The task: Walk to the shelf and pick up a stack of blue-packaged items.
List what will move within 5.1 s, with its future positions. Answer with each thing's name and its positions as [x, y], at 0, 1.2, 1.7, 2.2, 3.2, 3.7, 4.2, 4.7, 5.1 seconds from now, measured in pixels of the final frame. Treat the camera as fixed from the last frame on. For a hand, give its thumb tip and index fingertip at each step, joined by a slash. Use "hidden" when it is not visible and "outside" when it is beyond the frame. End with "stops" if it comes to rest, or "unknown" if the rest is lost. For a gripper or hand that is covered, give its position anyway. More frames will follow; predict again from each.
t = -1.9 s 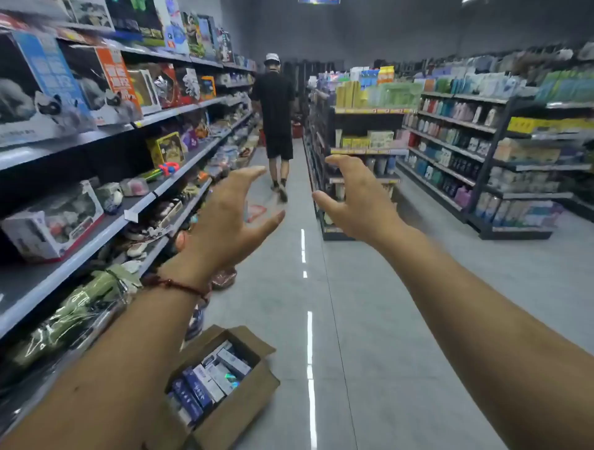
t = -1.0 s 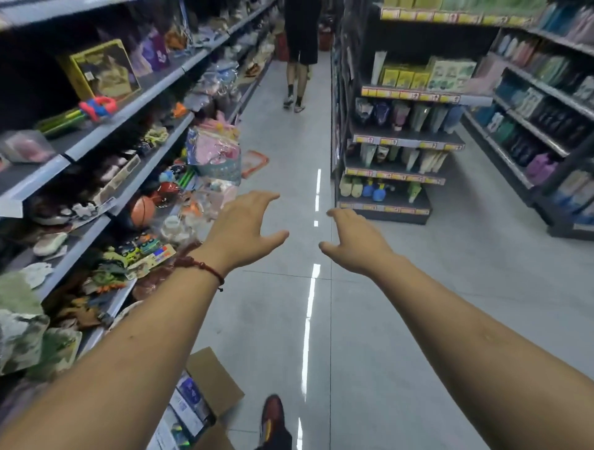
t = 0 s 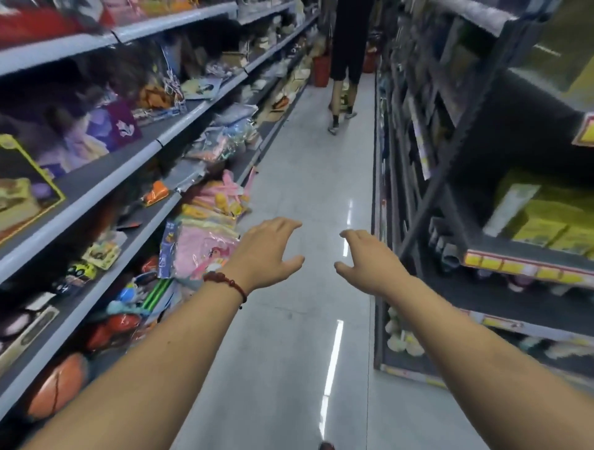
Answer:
left hand: [302, 257]/[297, 225] [334, 78]/[332, 73] [328, 59]/[327, 55] [336, 49]/[335, 46] [330, 35]/[329, 35] [321, 34]/[316, 36] [307, 37]/[302, 37] [304, 41]/[299, 42] [306, 58]/[301, 60]
right hand: [337, 262]/[344, 232] [342, 85]/[344, 80] [336, 63]/[338, 60] [343, 51]/[345, 49] [336, 37]/[336, 37] [325, 37]/[322, 37] [311, 36]/[308, 37] [305, 42]/[300, 44] [306, 59]/[302, 60]

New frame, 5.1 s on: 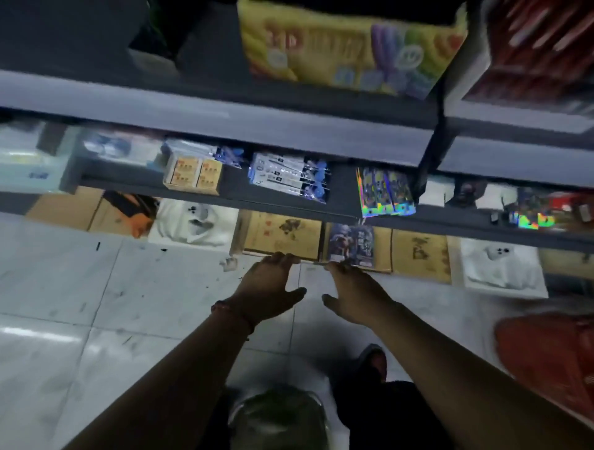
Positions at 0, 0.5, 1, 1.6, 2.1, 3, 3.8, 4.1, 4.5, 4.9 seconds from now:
stack of blue and white packets: [289, 176] [289, 176] [289, 176] [289, 176] [289, 176] [289, 176] [287, 175] [284, 179] [282, 190] [290, 171]
small stack of blue and white packets: [206, 152] [206, 152] [206, 152] [206, 152] [215, 153] [250, 158] hidden hidden hidden hidden
left hand: [305, 289]/[298, 256] [293, 306]/[291, 281] [302, 341]/[303, 309] [254, 257]/[254, 232] [203, 158]/[206, 142] [256, 170]/[246, 151] [309, 197]/[300, 164] [309, 200]/[292, 172] [303, 211]/[284, 187] [304, 182]/[295, 166]
right hand: [321, 293]/[326, 260] [304, 306]/[309, 281] [325, 339]/[331, 306] [297, 268]/[303, 234] [275, 206]/[270, 184] [295, 187]/[302, 157] [343, 190]/[341, 167] [340, 193]/[338, 174] [339, 197]/[337, 184] [336, 189]/[334, 181]

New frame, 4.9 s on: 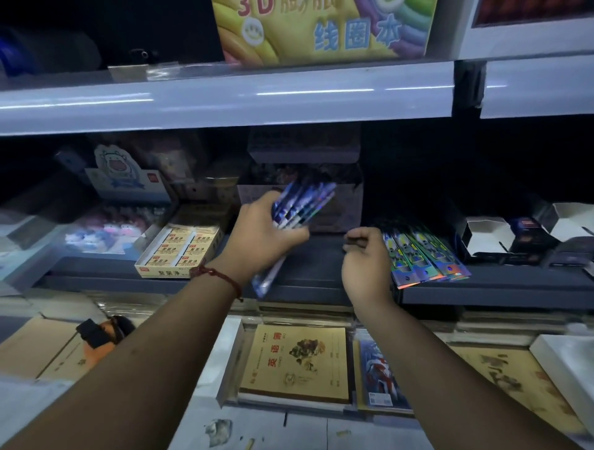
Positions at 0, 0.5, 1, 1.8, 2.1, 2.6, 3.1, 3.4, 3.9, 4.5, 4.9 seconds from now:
stack of blue and white packets: [290, 227] [278, 215] [297, 205] [285, 232] [284, 244] [284, 243] [282, 241] [283, 240] [283, 238] [262, 234] [262, 234]
left hand: [307, 230]/[293, 214] [300, 224]/[283, 201] [310, 231]/[295, 208] [275, 251]/[277, 223] [274, 265]/[282, 239] [275, 247]/[272, 227] [279, 251]/[276, 227] [279, 253]/[274, 228] [278, 248]/[273, 222] [400, 285]/[392, 243] [579, 296]/[584, 249]
right hand: [352, 250]/[346, 236] [290, 234]/[295, 211] [281, 222]/[288, 208] [310, 228]/[334, 205] [278, 260]/[277, 222] [283, 254]/[289, 218] [285, 253]/[289, 220] [286, 249]/[290, 220] [287, 246]/[298, 219] [433, 272]/[445, 221] outside

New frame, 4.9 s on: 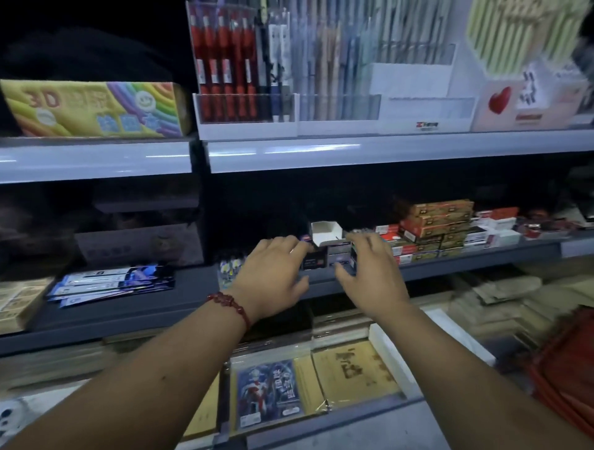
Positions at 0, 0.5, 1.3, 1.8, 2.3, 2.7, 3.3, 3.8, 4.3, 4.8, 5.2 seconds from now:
stack of holographic packets: [232, 269] [232, 269] [232, 269] [232, 269] [232, 269] [232, 269] [232, 269] [233, 274] [243, 284] [245, 288] [213, 288]
small stack of holographic packets: [359, 242] [367, 240] [368, 238] [400, 236] [441, 243] [352, 276] [208, 301] [177, 256] [176, 258] [175, 268] [164, 250]
left hand: [310, 275]/[313, 246] [348, 281]/[354, 278] [343, 277]/[350, 274] [364, 270]/[369, 252] [441, 287]/[424, 209] [345, 295]/[351, 265] [200, 314]/[193, 307] [183, 276]/[172, 278] [180, 275]/[171, 273] [177, 286]/[168, 280] [171, 277]/[165, 255]
right hand: [337, 263]/[347, 236] [377, 234]/[382, 250] [366, 240]/[377, 238] [402, 252]/[412, 246] [447, 256]/[453, 241] [368, 272]/[367, 262] [233, 295]/[238, 279] [209, 271]/[244, 251] [232, 278]/[247, 257] [228, 280]/[244, 265] [192, 295]/[200, 290]

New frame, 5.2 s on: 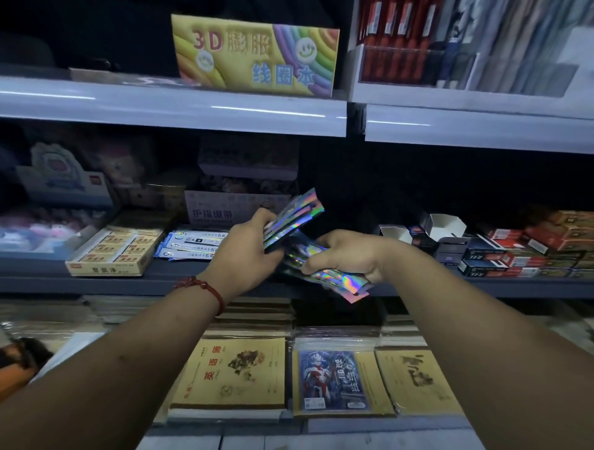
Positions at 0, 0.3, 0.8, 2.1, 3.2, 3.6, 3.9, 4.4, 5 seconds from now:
stack of holographic packets: [325, 268] [342, 294] [350, 304] [322, 209] [339, 213] [341, 215] [335, 217] [348, 215] [331, 274]
small stack of holographic packets: [290, 220] [315, 270] hidden hidden hidden hidden hidden hidden hidden
left hand: [282, 250]/[279, 226] [319, 316]/[315, 250] [340, 359]/[343, 287] [328, 224]/[329, 216] [351, 232]/[344, 216] [354, 240]/[345, 219] [349, 237]/[346, 226] [346, 238]/[346, 225] [321, 251]/[331, 246]
right hand: [305, 273]/[309, 268] [322, 300]/[321, 303] [339, 319]/[355, 350] [315, 213]/[316, 208] [319, 226]/[333, 219] [317, 229]/[339, 221] [313, 222]/[325, 223] [337, 212]/[344, 207] [327, 298]/[333, 268]

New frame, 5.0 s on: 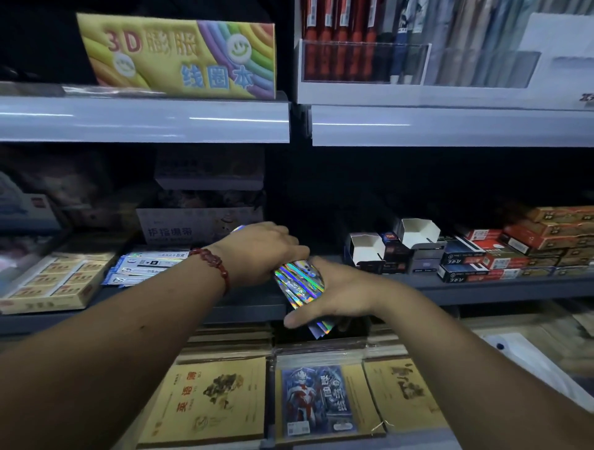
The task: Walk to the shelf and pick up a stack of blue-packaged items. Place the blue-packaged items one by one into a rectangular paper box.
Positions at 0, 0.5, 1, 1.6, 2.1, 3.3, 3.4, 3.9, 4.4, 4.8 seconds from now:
stack of blue and white packets: [153, 267] [153, 267] [153, 267] [153, 267] [153, 267] [177, 281] [177, 288] [178, 319] [124, 347] [151, 375]
stack of holographic packets: [302, 289] [312, 237] [310, 247] [309, 259] [292, 261] [316, 268] stops
left hand: [287, 266]/[298, 260] [284, 242]/[289, 202] [311, 245]/[299, 236] [295, 253]/[293, 244] [261, 272]/[262, 251] [193, 300]/[185, 264] [192, 320]/[185, 267] [157, 326]/[171, 302] [146, 341]/[151, 353] [177, 364]/[188, 356]
right hand: [288, 323]/[298, 285] [317, 267]/[326, 262] [297, 271]/[323, 251] [295, 273]/[321, 248] [277, 279]/[293, 247] [237, 282]/[223, 256] [243, 281]/[226, 256] [256, 292]/[235, 276] [211, 336]/[187, 330] [175, 373]/[161, 342]

